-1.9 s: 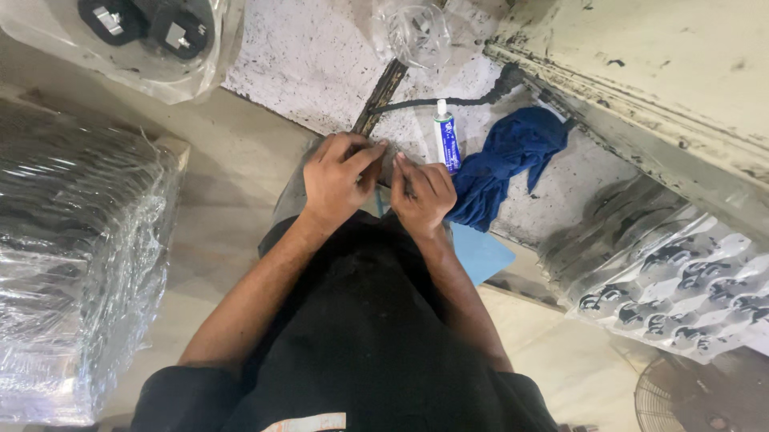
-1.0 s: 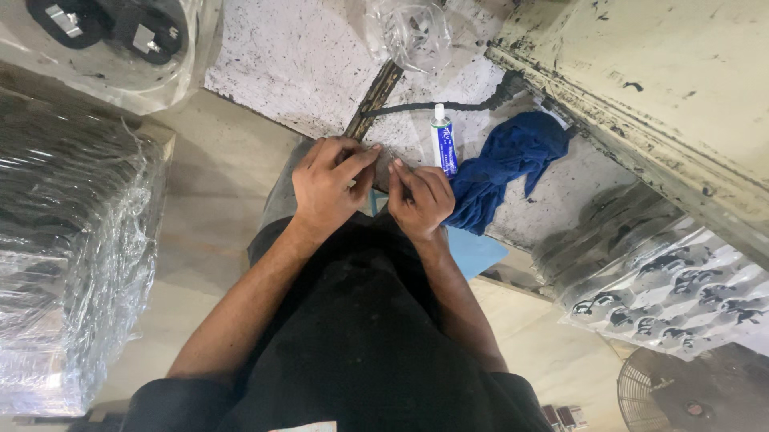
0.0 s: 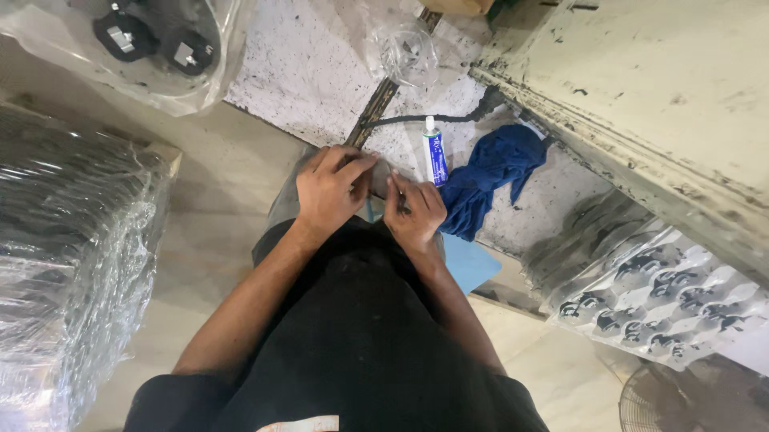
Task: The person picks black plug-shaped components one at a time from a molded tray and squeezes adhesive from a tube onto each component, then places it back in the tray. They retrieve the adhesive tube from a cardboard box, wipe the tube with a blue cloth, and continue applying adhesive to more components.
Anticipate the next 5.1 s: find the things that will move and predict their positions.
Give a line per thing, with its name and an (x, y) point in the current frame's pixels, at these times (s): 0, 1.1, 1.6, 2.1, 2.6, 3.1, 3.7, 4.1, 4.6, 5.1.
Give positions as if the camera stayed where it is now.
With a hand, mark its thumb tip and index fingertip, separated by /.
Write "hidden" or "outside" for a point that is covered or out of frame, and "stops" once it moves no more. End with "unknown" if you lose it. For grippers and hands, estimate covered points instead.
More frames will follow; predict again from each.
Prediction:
blue and white adhesive tube: (436, 157) (439, 208) (551, 336) (600, 371) (556, 346) (487, 298) (508, 281) (516, 304) (555, 342) (546, 336)
clear pointed nozzle: hidden hidden (523, 341) (571, 388) (449, 312) (420, 250) (400, 238) (382, 227) (543, 323) (556, 342)
small white tube cap: (430, 122) (429, 187) (513, 282) (584, 363) (463, 299) (427, 265) hidden hidden hidden hidden
left hand: (367, 167)/(374, 156) (412, 206)/(407, 204) (520, 321)/(540, 334) (577, 368)/(583, 366) (463, 306)/(468, 299) (432, 256)/(423, 256) (368, 125)/(372, 114) (395, 229)/(395, 213) (543, 329)/(544, 319) (554, 341)/(571, 339)
right hand: (393, 179)/(396, 173) (440, 219)/(434, 207) (568, 342)/(526, 337) (593, 384)/(588, 361) (541, 352)/(557, 336) (476, 301)/(493, 291) (501, 280)/(507, 270) (509, 307)/(516, 292) (538, 331)/(567, 332) (545, 339)/(542, 321)

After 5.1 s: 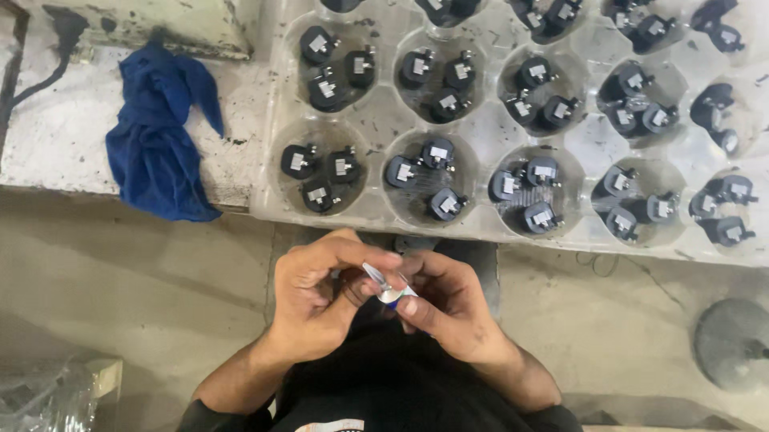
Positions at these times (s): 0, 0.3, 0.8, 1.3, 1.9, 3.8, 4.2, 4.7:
blue and white adhesive tube: (398, 295) (429, 297) (452, 346) (467, 339) (485, 333) (677, 340) (611, 305) (571, 284)
clear pointed nozzle: (376, 276) (402, 277) (390, 306) (405, 302) (427, 313) (714, 325) (554, 266) (501, 237)
black plug-shaped component: (717, 96) (717, 96) (717, 96) (717, 96) (717, 96) (718, 61) (492, 226) (471, 205)
left hand: (383, 281)/(389, 253) (417, 296)/(391, 236) (407, 327)/(379, 271) (428, 322)/(393, 264) (451, 331)/(404, 256) (706, 91)/(755, 76) (509, 250)/(524, 192) (470, 226)/(485, 167)
right hand: (401, 303)/(389, 280) (408, 309)/(418, 276) (442, 382)/(429, 313) (467, 352)/(467, 315) (500, 352)/(506, 290) (672, 370)/(681, 338) (603, 316)/(650, 327) (576, 285)/(619, 307)

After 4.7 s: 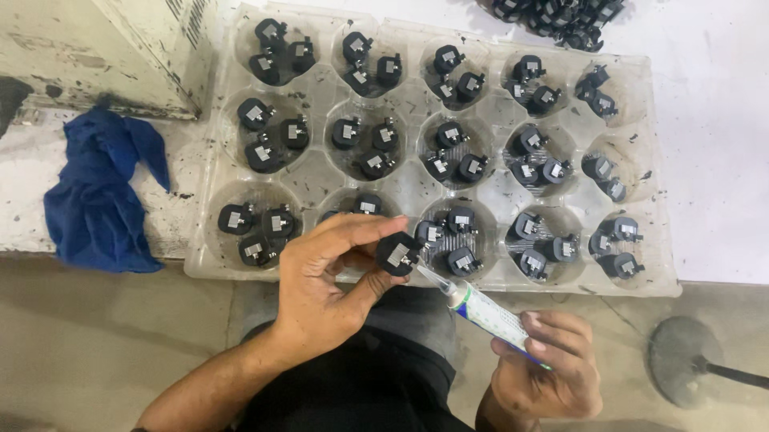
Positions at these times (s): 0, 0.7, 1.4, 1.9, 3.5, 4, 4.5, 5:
blue and white adhesive tube: (495, 320) (489, 313) (484, 310) (483, 318) (607, 361) (654, 413) (638, 399) (626, 379)
clear pointed nozzle: (434, 278) (435, 277) (432, 273) (433, 282) (579, 328) (679, 387) (651, 370) (639, 348)
black plug-shaped component: (398, 253) (399, 253) (396, 248) (398, 253) (450, 229) (520, 201) (577, 179) (624, 160)
left hand: (396, 273)/(401, 223) (395, 278)/(407, 223) (397, 272)/(404, 218) (405, 279)/(405, 225) (442, 257)/(455, 207) unknown
right hand: (501, 321)/(534, 340) (519, 315)/(536, 337) (507, 311)/(530, 336) (511, 328)/(531, 346) (619, 385)/(651, 382) outside/(673, 427) (651, 427)/(655, 410) (634, 405)/(639, 389)

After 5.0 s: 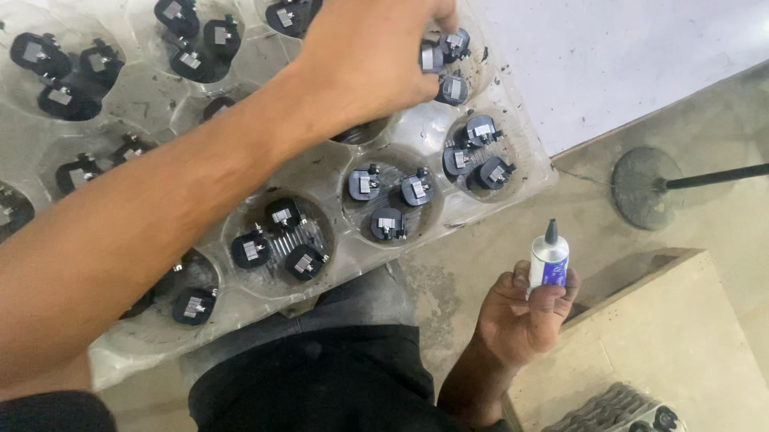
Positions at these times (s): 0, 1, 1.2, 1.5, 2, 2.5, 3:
blue and white adhesive tube: (548, 269) (372, 314) (365, 310) (367, 312) (366, 313) (388, 317) (370, 312)
clear pointed nozzle: (552, 232) (313, 308) (306, 301) (307, 302) (307, 300) (330, 299) (312, 297)
black plug-shaped component: (429, 58) (203, 326) (199, 326) (199, 324) (194, 325) (209, 334) (232, 337)
left hand: (430, 84)/(443, 33) (221, 337)/(183, 295) (219, 339)/(179, 294) (222, 338)/(185, 292) (221, 339)/(183, 290) (241, 351)/(212, 295) (242, 356)/(239, 294)
right hand: (560, 293)/(563, 273) (388, 313)/(417, 317) (383, 312)/(408, 319) (390, 309)/(412, 322) (391, 310)/(413, 320) (406, 309)/(414, 332) (392, 312)/(416, 322)

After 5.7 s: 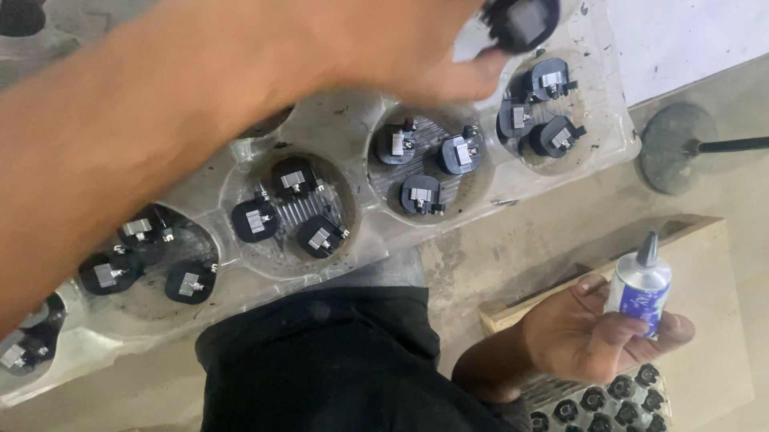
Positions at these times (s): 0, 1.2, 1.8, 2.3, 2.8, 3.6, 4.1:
blue and white adhesive tube: (637, 296) (417, 341) (399, 345) stops
clear pointed nozzle: (649, 250) (364, 334) (344, 330) (344, 328) (340, 331) (347, 323) (339, 328)
black plug-shaped component: (524, 20) (209, 375) (215, 364) (222, 358) (228, 356) (283, 358) (271, 364)
left hand: (474, 93)/(473, 27) (242, 357)/(206, 333) (249, 360)/(207, 323) (249, 361)/(212, 322) (257, 365)/(219, 317) (284, 389)/(280, 319) (258, 407)/(274, 332)
right hand: (643, 321)/(675, 311) (434, 358)/(479, 343) (401, 351)/(455, 357) (408, 351)/(441, 362) (418, 351)/(454, 358) (419, 339)/(463, 350) (425, 344)/(462, 351)

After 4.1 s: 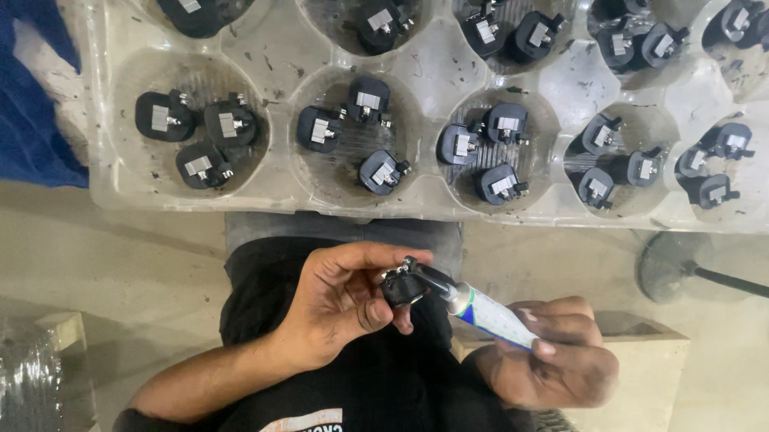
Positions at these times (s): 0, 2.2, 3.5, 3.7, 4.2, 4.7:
blue and white adhesive tube: (494, 317) (636, 328) (503, 281) (504, 282) (501, 286) (516, 290)
clear pointed nozzle: (436, 283) (632, 294) (444, 238) (445, 239) (442, 242) (456, 247)
black plug-shaped component: (402, 286) (743, 76) stops
black plug-shaped component: hidden outside (410, 217) (408, 216) (403, 214) (429, 255)
left hand: (391, 316)/(414, 259) (648, 80)/outside (399, 236)/(418, 178) (399, 237)/(420, 177) (408, 242)/(414, 176) (424, 278)/(442, 211)
right hand: (523, 327)/(561, 344) (637, 345)/(649, 346) (520, 281)/(561, 315) (526, 283)/(563, 318) (521, 290)/(565, 328) (540, 292)/(585, 331)

